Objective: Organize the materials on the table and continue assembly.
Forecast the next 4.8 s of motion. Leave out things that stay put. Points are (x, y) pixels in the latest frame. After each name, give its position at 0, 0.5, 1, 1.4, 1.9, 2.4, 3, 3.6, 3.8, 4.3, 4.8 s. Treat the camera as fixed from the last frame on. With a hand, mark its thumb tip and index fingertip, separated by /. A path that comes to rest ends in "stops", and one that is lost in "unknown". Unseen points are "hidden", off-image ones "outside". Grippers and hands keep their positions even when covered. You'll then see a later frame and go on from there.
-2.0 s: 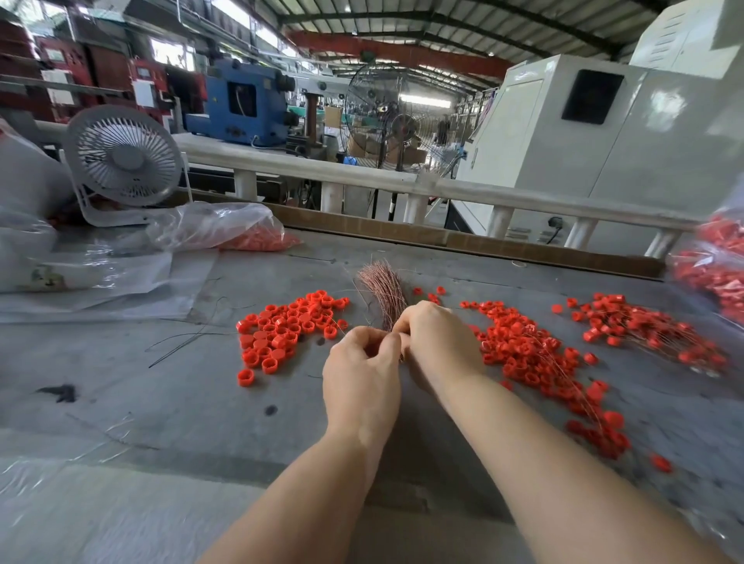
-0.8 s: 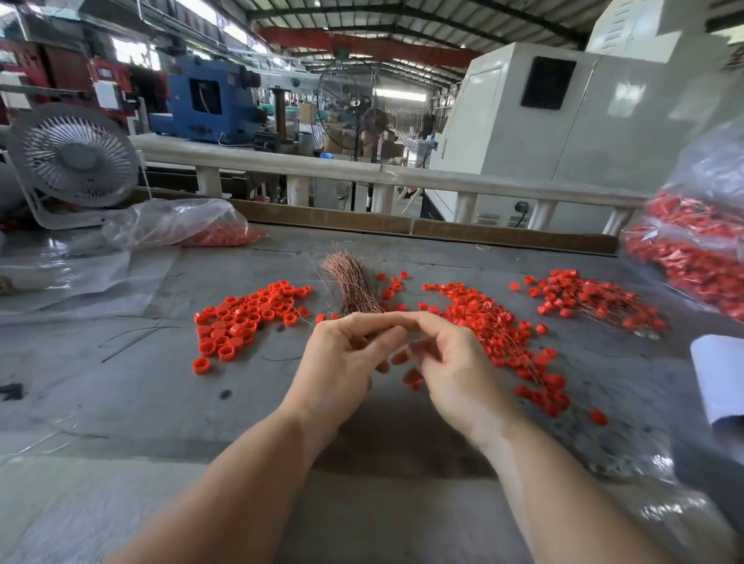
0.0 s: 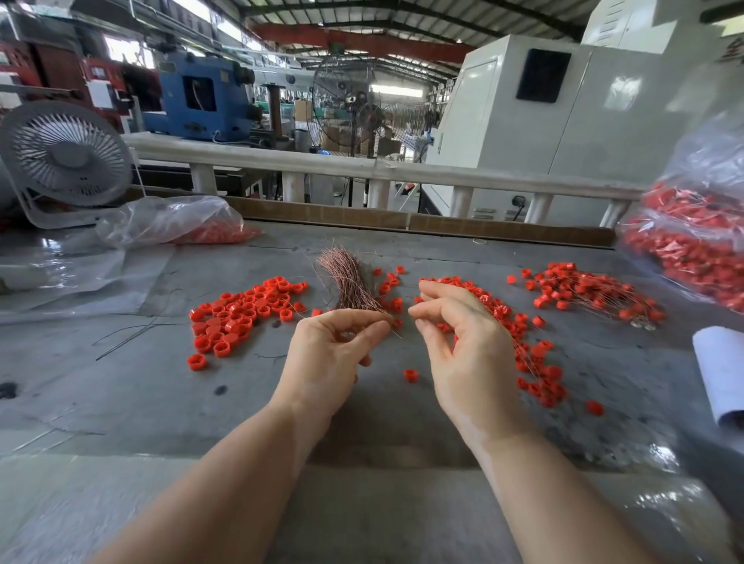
red plastic ring cap: (364, 361) (365, 367) (364, 367) (378, 331) (387, 325) (389, 323) (393, 324) (396, 328) stops
thin copper wire: (393, 330) (398, 332) (400, 334) (405, 326) (407, 323) (407, 323) (406, 328) (409, 332) stops
left hand: (388, 323)/(395, 320) (391, 329)/(397, 328) (388, 329)/(393, 329) (393, 337)/(395, 319) (391, 339)/(399, 310) (389, 339)/(397, 310) (393, 337)/(400, 312) (388, 335)/(402, 316) (386, 330)/(402, 316) (387, 338)/(401, 318) (390, 342)/(406, 322)
right hand: (424, 318)/(412, 312) (428, 323)/(416, 318) (412, 333)/(402, 330) (419, 325)/(407, 324) (418, 320)/(410, 323) (417, 320)/(409, 321) (406, 328)/(401, 329) stops

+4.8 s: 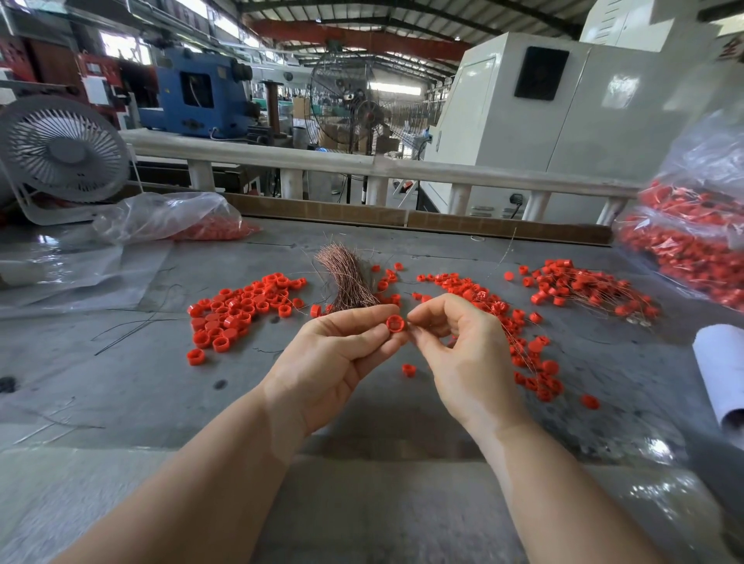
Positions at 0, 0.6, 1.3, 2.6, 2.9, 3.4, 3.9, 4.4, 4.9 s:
red plastic ring cap: (395, 323) (393, 326) (395, 331) (391, 321) (390, 320) (390, 321) (393, 325) (383, 312) (385, 312)
left hand: (388, 335)/(404, 316) (386, 332)/(397, 317) (389, 332)/(402, 315) (385, 326)/(402, 315) (386, 324)/(404, 313) (394, 325)/(405, 314) (394, 326)/(406, 318) (384, 318)/(396, 304) (382, 322)/(399, 305)
right hand: (404, 324)/(405, 323) (406, 323)/(400, 324) (404, 324)/(400, 326) (410, 324)/(405, 328) (413, 322)/(406, 322) (413, 322)/(406, 322) (414, 323)/(407, 326) (414, 322)/(400, 319) (402, 330)/(390, 328)

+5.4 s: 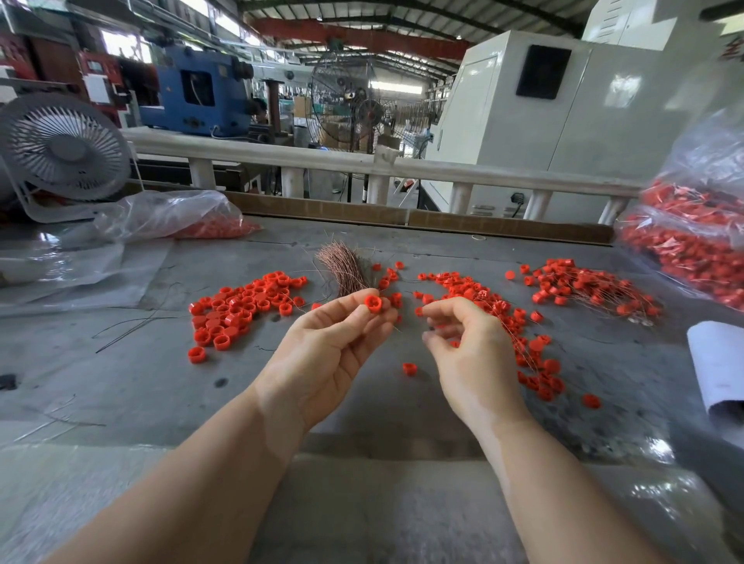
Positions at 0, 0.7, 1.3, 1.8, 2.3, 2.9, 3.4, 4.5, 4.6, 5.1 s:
red plastic ring cap: (373, 302) (379, 310) (394, 316) (394, 316) (394, 316) (394, 315) (397, 317) (396, 321) stops
small red plastic plug: (409, 369) (407, 342) (406, 314) (401, 314) (399, 315) (399, 313) (402, 316) (399, 321) stops
left hand: (372, 306)/(382, 296) (375, 312)/(386, 299) (390, 319)/(400, 304) (389, 322)/(401, 306) (392, 321)/(400, 307) (392, 319)/(399, 305) (394, 320)/(403, 306) (390, 324)/(402, 311) (389, 324)/(402, 311) (392, 318)/(404, 317)
right hand: (426, 331)/(417, 314) (409, 324)/(410, 327) (406, 315)/(403, 308) (403, 320)/(399, 314) (402, 322)/(398, 317) (402, 321)/(398, 316) (406, 323)/(399, 318) stops

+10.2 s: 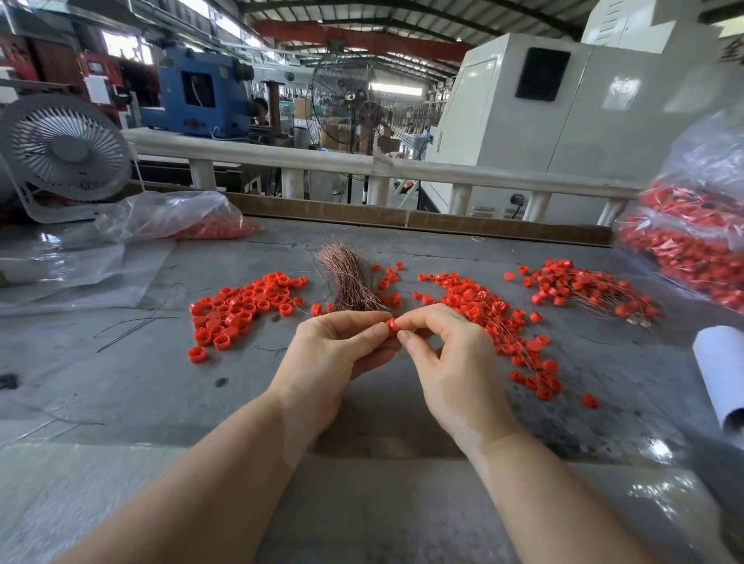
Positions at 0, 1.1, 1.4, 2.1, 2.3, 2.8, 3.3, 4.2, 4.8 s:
red plastic ring cap: (392, 326) (404, 358) (405, 358) (404, 359) (404, 359) (402, 360) (403, 360) (388, 356) (377, 353)
small red plastic plug: hidden (391, 333) (391, 333) (391, 333) (391, 333) (391, 333) (391, 333) (388, 336) (393, 353)
left hand: (386, 330)/(394, 318) (400, 358)/(418, 343) (401, 360)/(419, 342) (400, 364)/(420, 345) (400, 363)/(420, 344) (401, 364)/(416, 343) (402, 364)/(419, 343) (399, 356)/(407, 342) (393, 343)/(392, 328)
right hand: (400, 329)/(390, 326) (422, 356)/(398, 351) (422, 356)/(398, 351) (417, 353)/(399, 355) (417, 353)/(399, 354) (416, 350)/(399, 352) (419, 352)/(400, 355) (409, 345)/(379, 306) (410, 337)/(393, 335)

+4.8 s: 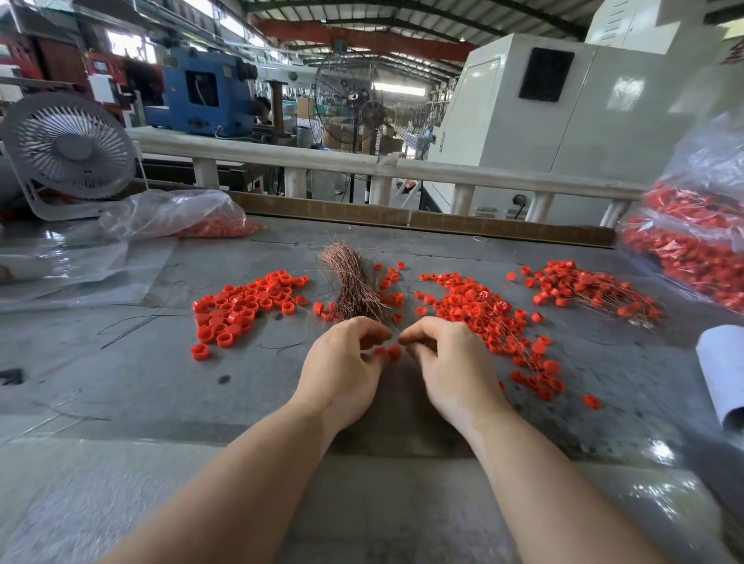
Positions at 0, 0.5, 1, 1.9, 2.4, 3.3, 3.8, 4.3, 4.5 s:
left hand: (395, 341)/(393, 327) (384, 347)/(395, 334) (387, 336)/(392, 333) (389, 348)/(391, 343) (391, 348)/(393, 344) (387, 346)/(395, 341) (391, 344)/(398, 333) (400, 343)/(400, 335) (409, 349)/(411, 340)
right hand: (411, 336)/(394, 333) (398, 343)/(387, 339) (402, 326)/(393, 328) (425, 350)/(398, 325) (414, 338)/(397, 330) (405, 341)/(392, 345) (394, 338)/(381, 343) (390, 332)/(381, 323) (393, 324)/(388, 328)

